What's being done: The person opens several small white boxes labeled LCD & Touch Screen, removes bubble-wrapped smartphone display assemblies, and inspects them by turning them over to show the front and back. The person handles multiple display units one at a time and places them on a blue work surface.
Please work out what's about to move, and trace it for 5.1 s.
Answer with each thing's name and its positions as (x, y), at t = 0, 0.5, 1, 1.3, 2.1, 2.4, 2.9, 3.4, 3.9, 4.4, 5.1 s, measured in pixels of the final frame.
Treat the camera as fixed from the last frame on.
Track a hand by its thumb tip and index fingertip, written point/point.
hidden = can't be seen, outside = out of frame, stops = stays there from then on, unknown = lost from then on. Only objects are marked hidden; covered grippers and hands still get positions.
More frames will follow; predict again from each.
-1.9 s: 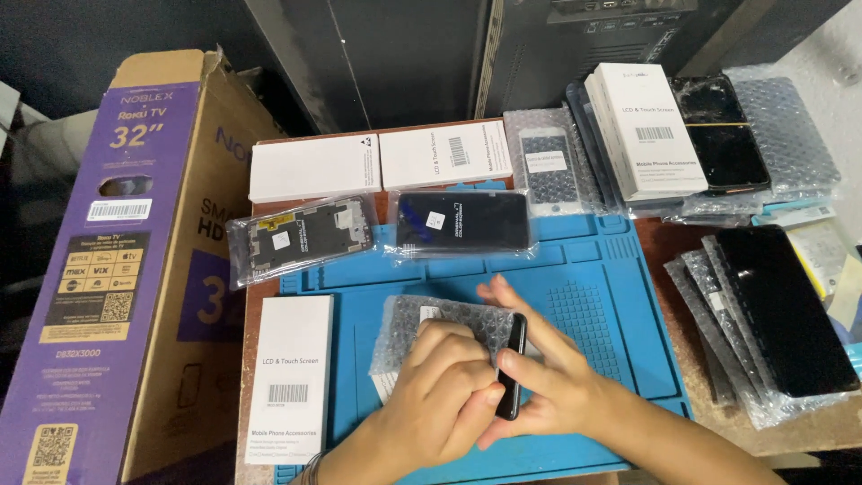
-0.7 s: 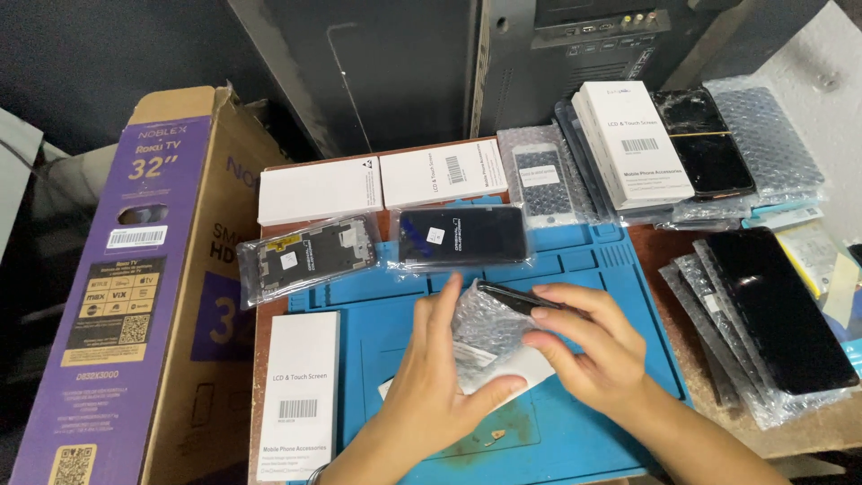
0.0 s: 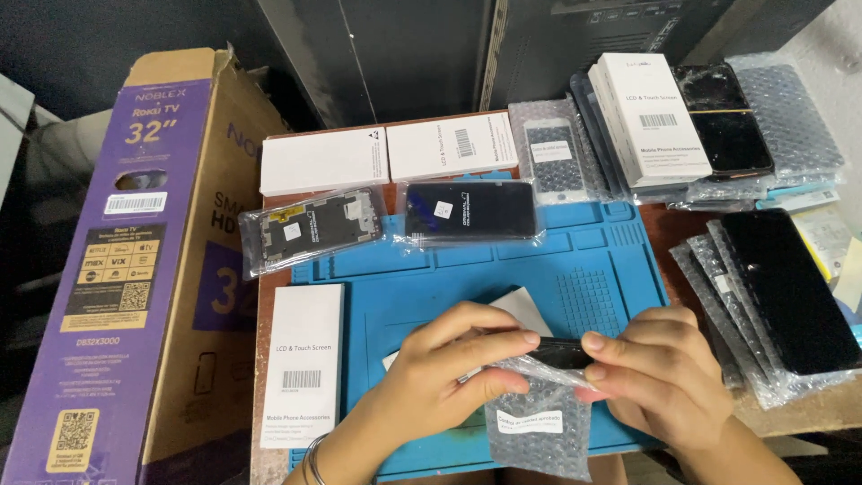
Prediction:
black phone display: (559, 354) (491, 319) (573, 305) (640, 252) (631, 264) (619, 257) hidden hidden hidden hidden hidden
bubble-wrap sleeve with white label: (537, 418) (498, 342) (573, 306) (640, 252) (632, 264) (619, 257) hidden hidden hidden hidden hidden
white LCD & Touch Screen box: (492, 330) (492, 330) (492, 330) (487, 343) (517, 351) (521, 346) (492, 308) (516, 329) (503, 374) (491, 379) (472, 303)
left hand: (524, 381)/(531, 341) (447, 308)/(451, 324) (533, 390)/(465, 259) (506, 385)/(495, 289) (530, 404)/(529, 298) (551, 397)/(515, 296) (520, 332)/(480, 254) (506, 397)/(518, 285) (494, 379)/(557, 356) (492, 356)/(541, 318) (439, 272)/(422, 223)
right hand: (584, 390)/(595, 370) (518, 410)/(529, 285) (621, 287)/(656, 280) (688, 206)/(719, 217) (698, 209)/(726, 229) (680, 212)/(692, 231) (568, 304)/(553, 317) (571, 392)/(572, 335) (568, 346)/(546, 341) (535, 357)/(538, 332) (502, 331)/(484, 281)

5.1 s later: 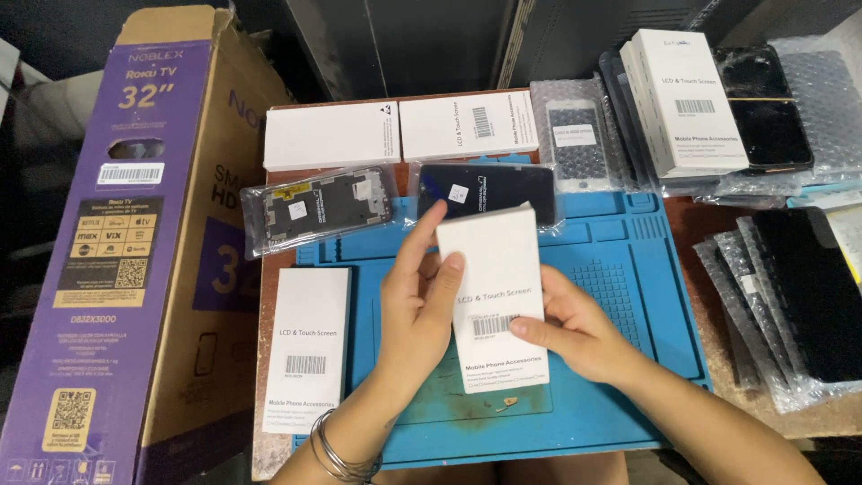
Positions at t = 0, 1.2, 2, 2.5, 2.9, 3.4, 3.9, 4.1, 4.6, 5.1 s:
white LCD & Touch Screen box: (494, 302) (534, 259) (532, 258) (530, 257) (528, 256) (529, 255) (529, 254) (529, 254) (529, 253) (564, 219)
left hand: (454, 263)/(438, 209) (491, 298)/(483, 225) (490, 297)/(482, 227) (486, 294)/(480, 227) (486, 293)/(480, 227) (486, 294)/(480, 227) (485, 292)/(479, 225) (486, 293)/(480, 225) (485, 291)/(480, 226) (538, 317)/(531, 249)
right hand: (516, 326)/(498, 272) (566, 298)/(544, 227) (564, 300)/(541, 230) (560, 295)/(540, 228) (559, 294)/(537, 227) (558, 290)/(537, 224) (559, 292)/(537, 227) (559, 291)/(538, 226) (556, 285)/(538, 225) (523, 304)/(594, 201)

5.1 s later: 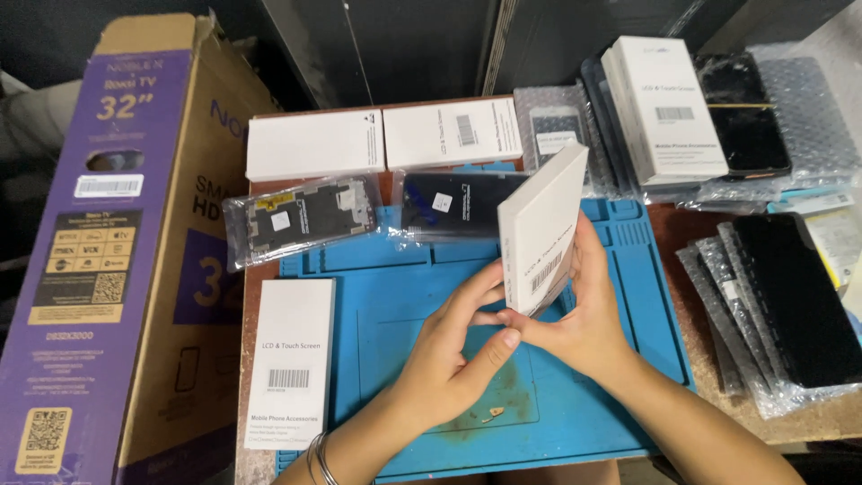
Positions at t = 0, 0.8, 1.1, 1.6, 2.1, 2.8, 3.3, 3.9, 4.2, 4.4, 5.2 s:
white LCD & Touch Screen box: (543, 232) (533, 214) (523, 216) (521, 216) (774, 186) (811, 46) (692, 67) (668, 99) stops
white LCD & Touch Screen box: (315, 143) (315, 143) (318, 149) (320, 146) (268, 127) (477, 439) (466, 430) (479, 419) (494, 304) (505, 281) (533, 285)
left hand: (515, 332)/(508, 263) (372, 274)/(384, 213) (320, 193)/(314, 110) (321, 194)/(318, 119) (285, 179)/(237, 81) (488, 476)/(466, 396) (471, 459)/(458, 405) (494, 460)/(445, 386) (477, 339)/(423, 262) (446, 322)/(437, 276) (454, 334)/(456, 308)
right hand: (505, 316)/(573, 213) (511, 292)/(599, 201) (509, 295)/(590, 203) (511, 291)/(587, 200) (658, 236)/(813, 191) (765, 105)/(803, 112) (668, 111)/(704, 108) (635, 224)/(633, 198) (564, 278)/(564, 249) (578, 262)/(582, 254) (594, 246)/(601, 236)

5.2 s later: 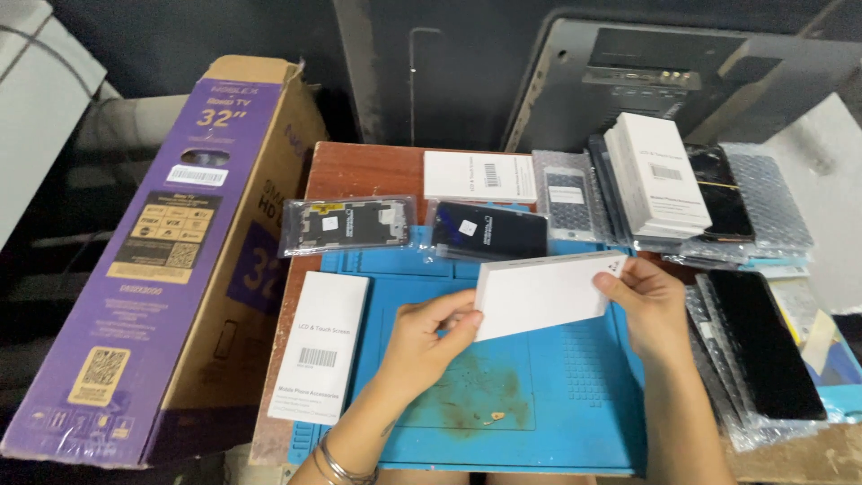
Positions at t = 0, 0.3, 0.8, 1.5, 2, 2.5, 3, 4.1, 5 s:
white LCD & Touch Screen box: (545, 294) (563, 296) (571, 292) (553, 301) (541, 296) (546, 305) (551, 291) (528, 290) (517, 288)
left hand: (479, 320)/(484, 298) (486, 331)/(501, 308) (489, 335)/(504, 305) (489, 336)/(509, 303) (461, 323)/(476, 271) (492, 326)/(484, 275) (480, 313)/(471, 305) (454, 311)/(448, 317) (452, 290)/(434, 274)
right hand: (595, 274)/(601, 268) (616, 279)/(622, 265) (619, 272)/(621, 255) (605, 278)/(605, 265) (602, 263)/(587, 257) (607, 255)/(586, 269) (637, 263)/(615, 273) (559, 299)/(585, 251) (539, 316)/(578, 254)

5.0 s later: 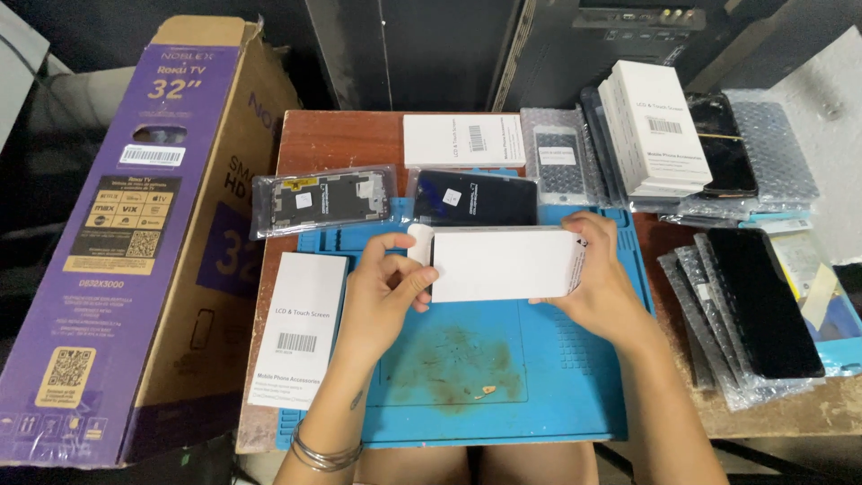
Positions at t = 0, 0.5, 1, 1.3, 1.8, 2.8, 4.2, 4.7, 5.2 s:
white LCD & Touch Screen box: (504, 264) (504, 270) (503, 274) (509, 270) (498, 272) (488, 279) stops
bubble-wrapped phone display: hidden hidden (447, 282) (447, 276) (423, 270) (410, 280) (504, 251) (450, 271) (444, 278)
left hand: (434, 269)/(416, 253) (429, 285)/(426, 302) (435, 285)/(418, 315) (430, 278)/(417, 312) (403, 262)/(403, 294) (408, 257)/(400, 278) (437, 233)/(441, 239) (391, 227)/(400, 233) (391, 222)/(401, 232)
right hand: (529, 291)/(569, 224) (530, 296)/(571, 230) (513, 297)/(542, 221) (520, 301)/(547, 220) (524, 318)/(541, 229) (521, 313)/(538, 232) (574, 256)/(567, 226) (511, 322)/(508, 313) (501, 332)/(500, 322)

